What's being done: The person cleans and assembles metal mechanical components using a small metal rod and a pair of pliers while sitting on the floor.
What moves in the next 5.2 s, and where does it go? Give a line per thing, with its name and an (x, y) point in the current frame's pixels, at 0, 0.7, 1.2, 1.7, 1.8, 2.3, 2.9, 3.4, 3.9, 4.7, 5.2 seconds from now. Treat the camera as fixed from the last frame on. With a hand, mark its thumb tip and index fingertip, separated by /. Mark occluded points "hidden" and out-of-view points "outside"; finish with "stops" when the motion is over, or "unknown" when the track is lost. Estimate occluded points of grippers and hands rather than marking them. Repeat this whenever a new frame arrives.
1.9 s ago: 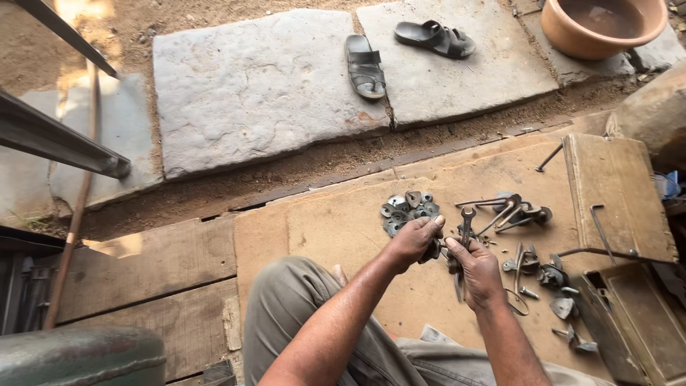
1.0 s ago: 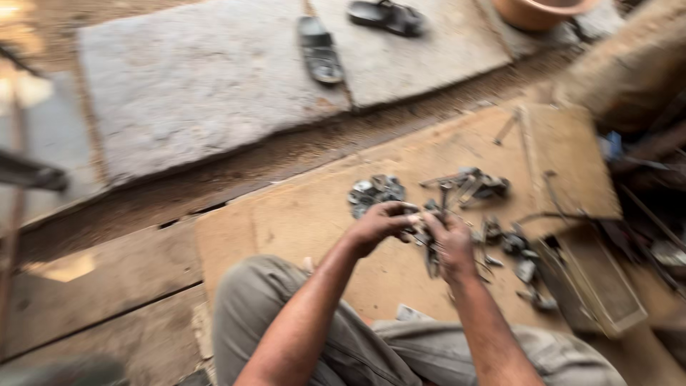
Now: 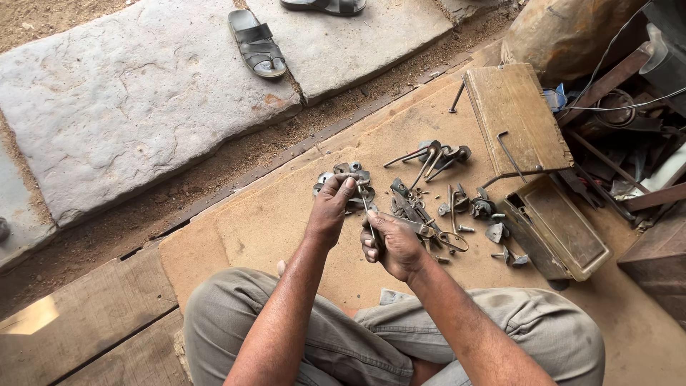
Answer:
small steel spanner: (369, 214) (365, 217) (383, 215) (386, 208) (371, 207) (350, 212) (386, 203) (379, 203) (333, 206) (382, 210) (386, 210)
bolt with nut and metal washer: (356, 193) (357, 196) (363, 210) (365, 221) (358, 214) (329, 193) (370, 217) (370, 227) (335, 194) (362, 211) (372, 232)
left hand: (351, 180)/(357, 181) (354, 184)/(360, 187) (364, 193)/(366, 209) (369, 210)/(363, 227) (358, 204)/(356, 219) (328, 186)/(336, 197) (371, 207)/(370, 220) (368, 221)/(362, 235) (328, 186)/(330, 201) (363, 196)/(361, 213) (378, 221)/(371, 239)
right hand: (372, 211)/(365, 225) (361, 220)/(357, 225) (387, 228)/(385, 224) (392, 195)/(389, 188) (376, 209)/(372, 200) (355, 233)/(351, 223) (389, 205)/(383, 191) (381, 190)/(384, 174) (338, 223)/(338, 213) (377, 220)/(378, 209) (386, 194)/(391, 182)

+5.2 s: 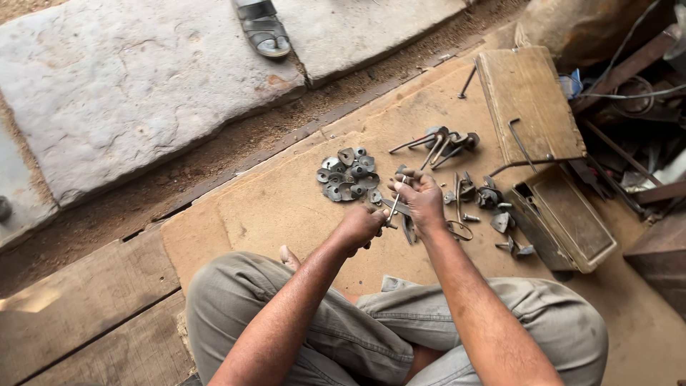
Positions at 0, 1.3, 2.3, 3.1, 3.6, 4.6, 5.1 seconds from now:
small steel spanner: (397, 200) (350, 209) (390, 207) (394, 204) (376, 192) (349, 212) (372, 214)
bolt with nut and metal washer: (383, 222) (338, 183) (380, 221) (383, 227) (361, 217) (342, 186) (361, 198)
left hand: (388, 211)/(381, 229) (333, 172)/(337, 187) (386, 209)/(382, 223) (385, 216)/(380, 230) (367, 204)/(365, 219) (337, 174)/(340, 189) (361, 186)/(360, 201)
right hand: (398, 184)/(403, 172) (351, 226)/(346, 223) (394, 203)/(389, 193) (397, 177)/(398, 171) (371, 195)/(373, 175) (349, 243)/(347, 234) (372, 235)/(372, 224)

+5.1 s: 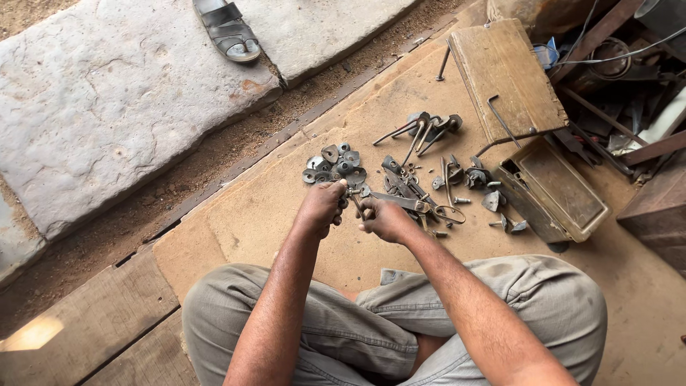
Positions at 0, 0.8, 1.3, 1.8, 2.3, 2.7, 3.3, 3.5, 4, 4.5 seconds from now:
small steel spanner: (359, 208) (379, 199) (382, 205) (385, 195) (373, 191) (339, 196) (333, 189) (316, 189) (342, 192) (342, 199)
bolt with nut and metal washer: (346, 193) (369, 217) (376, 220) (374, 219) (363, 212) (331, 197) (324, 174) (318, 174) (329, 173) (330, 174)
left hand: (345, 181)/(345, 196) (372, 203)/(368, 218) (378, 210)/(375, 225) (375, 206)/(371, 223) (363, 204)/(363, 219) (338, 188)/(342, 201) (318, 168)/(323, 179) (313, 162)/(320, 175) (329, 169)/(325, 177) (324, 165)/(326, 176)
right hand: (360, 228)/(360, 218) (386, 186)/(380, 185) (382, 185)/(385, 179) (388, 173)/(392, 167) (369, 177)/(372, 165) (333, 215)/(339, 205) (346, 202)/(344, 200) (341, 210)/(339, 213) (344, 199)/(344, 221) (345, 204)/(344, 222)

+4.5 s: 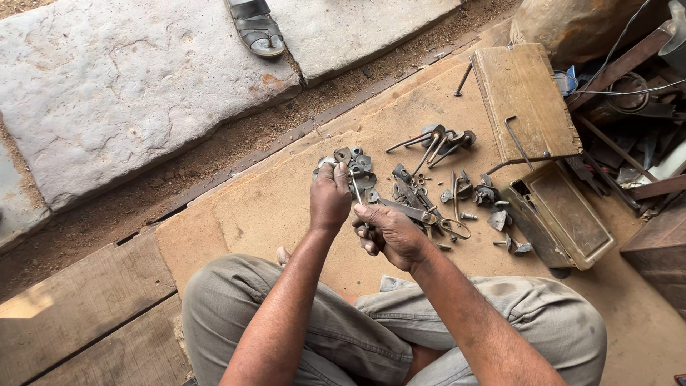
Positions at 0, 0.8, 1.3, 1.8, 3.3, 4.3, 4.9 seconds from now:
small steel spanner: (359, 199) (361, 208) (370, 199) (382, 179) (365, 191) (359, 196) (355, 202)
left hand: (342, 164)/(342, 176) (344, 169)/(348, 182) (354, 163)/(359, 181) (332, 155)/(341, 161) (335, 160)/(337, 171) (338, 163)/(338, 176) (343, 164)/(348, 179)
right hand: (361, 205)/(359, 223) (355, 230)/(360, 230) (364, 224)/(368, 220) (388, 195)/(387, 200) (374, 202)/(377, 206) (366, 201)/(353, 214) (355, 217)/(351, 222)

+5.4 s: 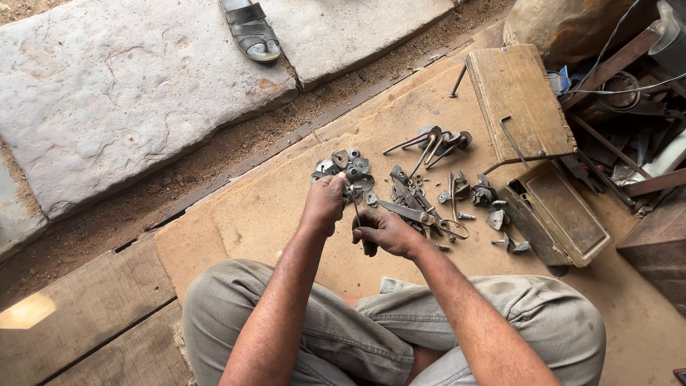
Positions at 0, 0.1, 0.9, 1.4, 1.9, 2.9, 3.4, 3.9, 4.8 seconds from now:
small steel spanner: (357, 214) (361, 214) (369, 201) (370, 204) (362, 204) (358, 210) (362, 212) (363, 210) (364, 196)
bolt with nut and metal washer: (347, 190) (349, 191) (345, 180) (352, 180) (350, 178) (345, 189) (333, 178) (346, 181) (354, 176)
left hand: (343, 174)/(347, 188) (344, 175)/(347, 189) (338, 164)/(345, 173) (351, 169)/(352, 176) (348, 168)/(349, 179) (340, 169)/(343, 184) (330, 161)/(339, 172) (341, 167)/(346, 180) (348, 160)/(347, 165)
right hand: (354, 231)/(355, 232) (357, 228)/(358, 226) (374, 206)/(364, 219) (377, 203)/(364, 216) (361, 212)/(361, 222) (358, 225)/(361, 227) (359, 226)/(359, 232) (362, 215)/(360, 224) (363, 209)/(354, 211)

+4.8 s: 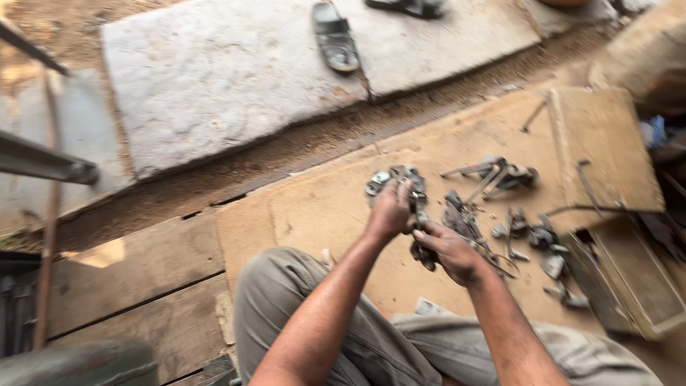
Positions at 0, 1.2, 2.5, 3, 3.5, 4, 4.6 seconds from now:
left hand: (409, 183)/(406, 187) (399, 174)/(396, 208) (410, 187)/(420, 194) (411, 188)/(421, 195) (407, 188)/(415, 196) (406, 186)/(415, 191) (408, 186)/(415, 198)
right hand: (416, 232)/(407, 233) (430, 223)/(420, 233) (427, 220)/(422, 231) (429, 220)/(417, 227) (427, 221)/(421, 233) stops

